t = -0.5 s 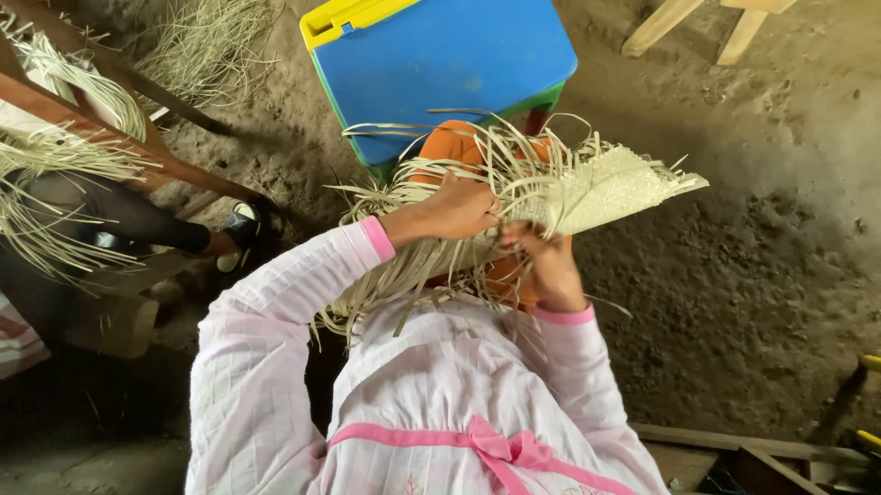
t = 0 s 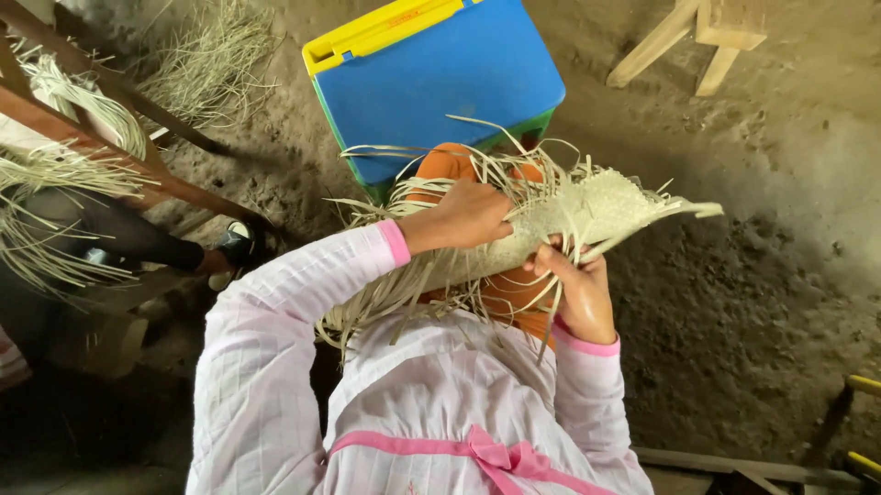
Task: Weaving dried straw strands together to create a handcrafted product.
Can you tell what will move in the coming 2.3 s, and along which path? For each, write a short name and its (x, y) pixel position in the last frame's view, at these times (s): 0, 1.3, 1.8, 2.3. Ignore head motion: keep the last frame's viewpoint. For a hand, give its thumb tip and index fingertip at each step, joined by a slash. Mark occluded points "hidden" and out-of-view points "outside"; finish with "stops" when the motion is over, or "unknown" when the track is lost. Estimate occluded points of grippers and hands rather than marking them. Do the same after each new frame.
partly woven straw piece: (523, 234) (505, 228) stops
right hand: (543, 248)/(541, 248) (584, 368)/(575, 354) (625, 371)/(636, 399) (674, 305)/(700, 303)

